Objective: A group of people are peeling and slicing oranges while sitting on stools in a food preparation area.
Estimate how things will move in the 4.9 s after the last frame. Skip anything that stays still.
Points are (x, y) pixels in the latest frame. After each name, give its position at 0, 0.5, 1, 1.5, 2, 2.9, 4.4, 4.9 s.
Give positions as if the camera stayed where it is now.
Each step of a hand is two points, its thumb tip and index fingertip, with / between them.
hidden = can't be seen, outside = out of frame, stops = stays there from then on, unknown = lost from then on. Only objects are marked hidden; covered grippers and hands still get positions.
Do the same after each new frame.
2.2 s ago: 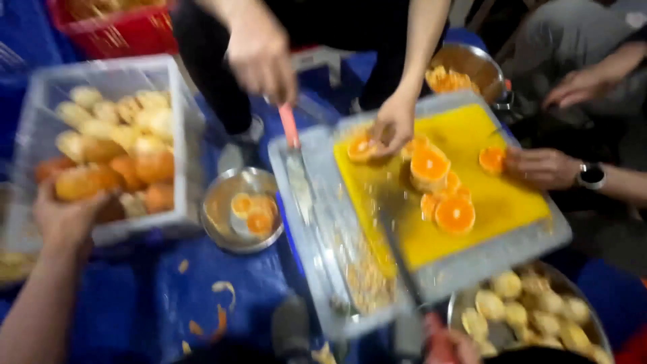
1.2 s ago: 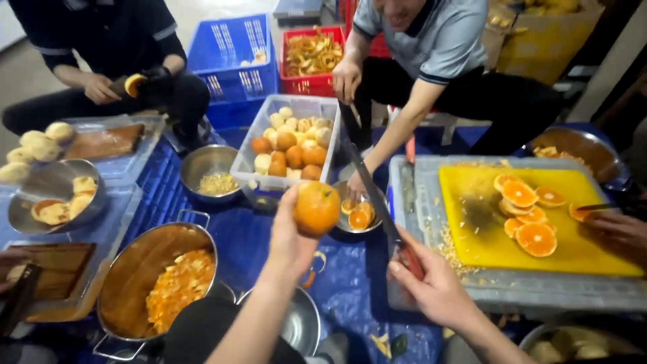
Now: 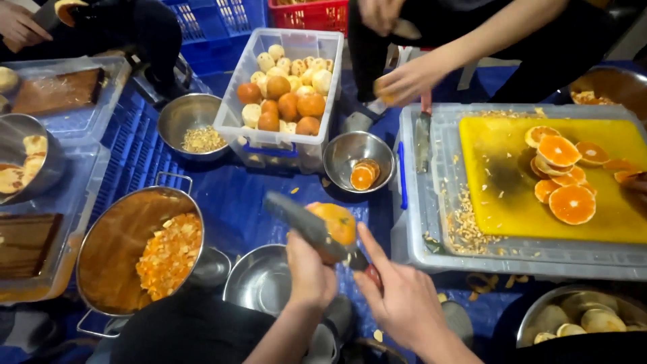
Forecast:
orange: (330, 230) (324, 239) (320, 242) (347, 252) (359, 252) (357, 259) (374, 189) (374, 203)
knife with red handle: (334, 244) (325, 222) (326, 226) (350, 232) (458, 238) (485, 244) (463, 219) (464, 200)
left hand: (298, 213)/(311, 202) (285, 215)/(322, 204) (262, 217)/(323, 211) (299, 220)/(354, 223) (328, 215)/(367, 231) (356, 241)/(356, 248) (372, 154)/(372, 162) (371, 170)/(371, 179)
right hand: (358, 275)/(361, 225) (354, 256)/(352, 208) (361, 264)/(353, 217) (383, 266)/(372, 220) (461, 249)/(445, 218) (493, 250)/(478, 236) (461, 236)/(464, 205) (460, 241)/(464, 202)

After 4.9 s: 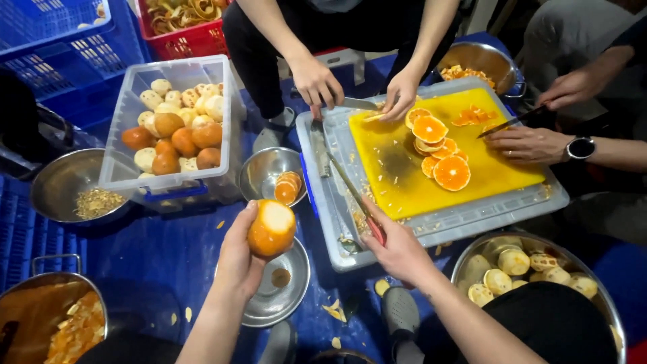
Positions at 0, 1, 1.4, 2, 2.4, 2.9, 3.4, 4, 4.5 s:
orange: (270, 229) (263, 223) (309, 246) (336, 230) (340, 210) (261, 240) (239, 248) (230, 270) (237, 255)
knife with red handle: (358, 198) (352, 213) (340, 207) (395, 212) (407, 225) (281, 252) (252, 253) (249, 261) (252, 248)
left hand: (256, 198)/(264, 204) (248, 216)/(244, 202) (299, 241)/(295, 223) (355, 246)/(321, 216) (359, 232)/(329, 191) (289, 257)/(245, 229) (261, 268)/(219, 226) (231, 306)/(231, 236) (245, 298)/(227, 225)
right hand: (362, 239)/(360, 199) (355, 246)/(356, 199) (327, 244)/(338, 211) (409, 250)/(426, 200) (405, 248)/(407, 210) (297, 276)/(296, 226) (276, 279)/(277, 225) (285, 277)/(275, 225) (281, 273)/(267, 227)

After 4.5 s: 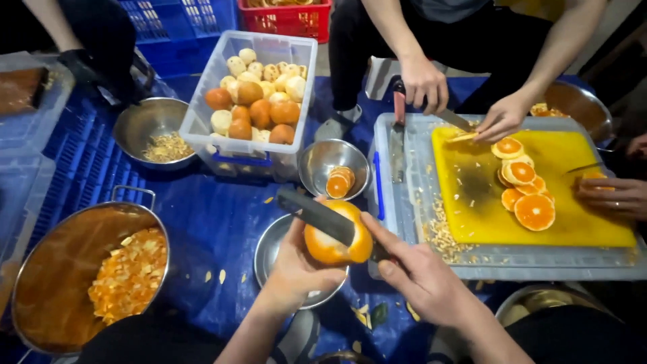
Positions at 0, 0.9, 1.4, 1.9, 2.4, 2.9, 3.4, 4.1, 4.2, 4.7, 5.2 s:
orange: (337, 234) (334, 250) (340, 236) (323, 231) (332, 220) (306, 254) (306, 265) (331, 276) (328, 263) (323, 273) (329, 257)
knife with red handle: (349, 232) (361, 252) (345, 228) (356, 238) (349, 224) (334, 273) (346, 278) (347, 274) (348, 267) (356, 278) (358, 262)
left hand: (345, 278)/(325, 202) (348, 282)/(340, 216) (363, 267)/(331, 203) (342, 269)/(329, 208) (355, 256)/(322, 210) (338, 283)/(306, 237) (348, 298)/(317, 242) (355, 320)/(329, 236) (365, 310)/(325, 229) (359, 312)/(334, 236) (361, 297)/(326, 230)
right hand: (379, 263)/(363, 215) (392, 271)/(377, 223) (376, 264)/(368, 219) (387, 264)/(372, 220) (369, 254)/(356, 212) (359, 308)/(347, 253) (377, 307)/(359, 254) (383, 305)/(358, 257) (376, 307)/(355, 257) (384, 308)/(366, 254) (384, 300)/(363, 253)

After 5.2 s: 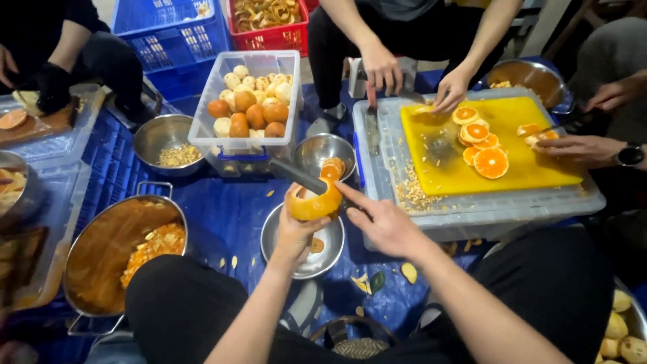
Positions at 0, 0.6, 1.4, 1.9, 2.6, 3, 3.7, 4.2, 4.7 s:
orange: (312, 200) (307, 204) (308, 202) (296, 199) (317, 206) (297, 203) (314, 209) (295, 203) (307, 208)
knife with red handle: (330, 191) (331, 199) (324, 202) (332, 201) (333, 190) (335, 206) (334, 195) (331, 207) (332, 199)
left hand: (339, 226)/(309, 182) (339, 227)/(310, 181) (342, 223)/(304, 181) (331, 220)/(294, 179) (343, 228)/(314, 186) (331, 214)/(302, 185) (330, 235)/(311, 191) (324, 218)/(287, 188) (331, 224)/(309, 192)
right hand: (350, 214)/(334, 187) (355, 219)/(341, 187) (341, 223)/(328, 189) (354, 220)/(346, 183) (353, 212)/(339, 185) (353, 226)/(350, 188) (358, 213)/(342, 191) (347, 230)/(337, 196) (355, 220)/(344, 191)

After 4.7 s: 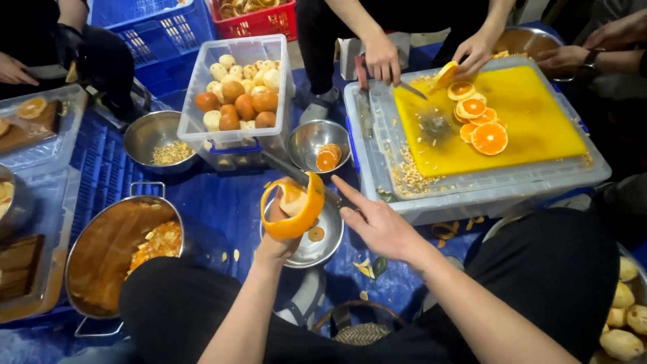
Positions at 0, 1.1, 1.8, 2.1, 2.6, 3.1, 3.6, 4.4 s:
orange: (298, 200) (301, 203) (303, 201) (297, 196) (296, 197) (285, 192) (275, 183) (300, 196)
knife with red handle: (321, 190) (320, 189) (316, 199) (317, 199) (315, 192) (308, 177) (318, 187) (314, 211)
left hand: (323, 215)/(299, 183) (274, 184)/(295, 185) (293, 184)/(306, 175) (304, 203)/(302, 168) (310, 215)/(301, 167) (290, 211)/(288, 181) (291, 194)/(271, 165) (313, 225)/(288, 171)
right hand: (346, 211)/(334, 181) (339, 213)/(329, 180) (335, 220)/(320, 186) (336, 217)/(325, 183) (334, 210)/(321, 179) (313, 181)/(310, 168) (333, 199)/(323, 178) (332, 227)/(318, 186)

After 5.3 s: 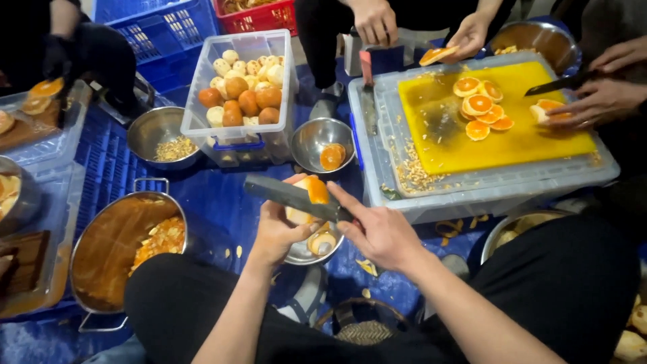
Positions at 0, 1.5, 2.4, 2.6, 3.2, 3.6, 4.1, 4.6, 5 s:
orange: (305, 200) (308, 208) (301, 204) (306, 206) (310, 215) (298, 200) (294, 202) (297, 205) (276, 201)
knife with red handle: (326, 208) (331, 204) (336, 206) (332, 204) (325, 203) (326, 208) (323, 197) (319, 195) (307, 192)
left hand: (321, 231)/(303, 178) (322, 238)/(307, 177) (319, 232)/(303, 175) (322, 235)/(307, 176) (318, 222)/(318, 188) (315, 224)/(297, 176) (311, 223)/(291, 176) (303, 226)/(286, 182) (286, 217)/(272, 182)
right hand: (341, 228)/(329, 186) (350, 223)/(336, 190) (355, 223)/(341, 190) (356, 219)/(340, 188) (344, 216)/(323, 192) (343, 226)/(329, 190) (339, 214)/(324, 185) (321, 188)/(304, 190) (315, 179)/(320, 211)

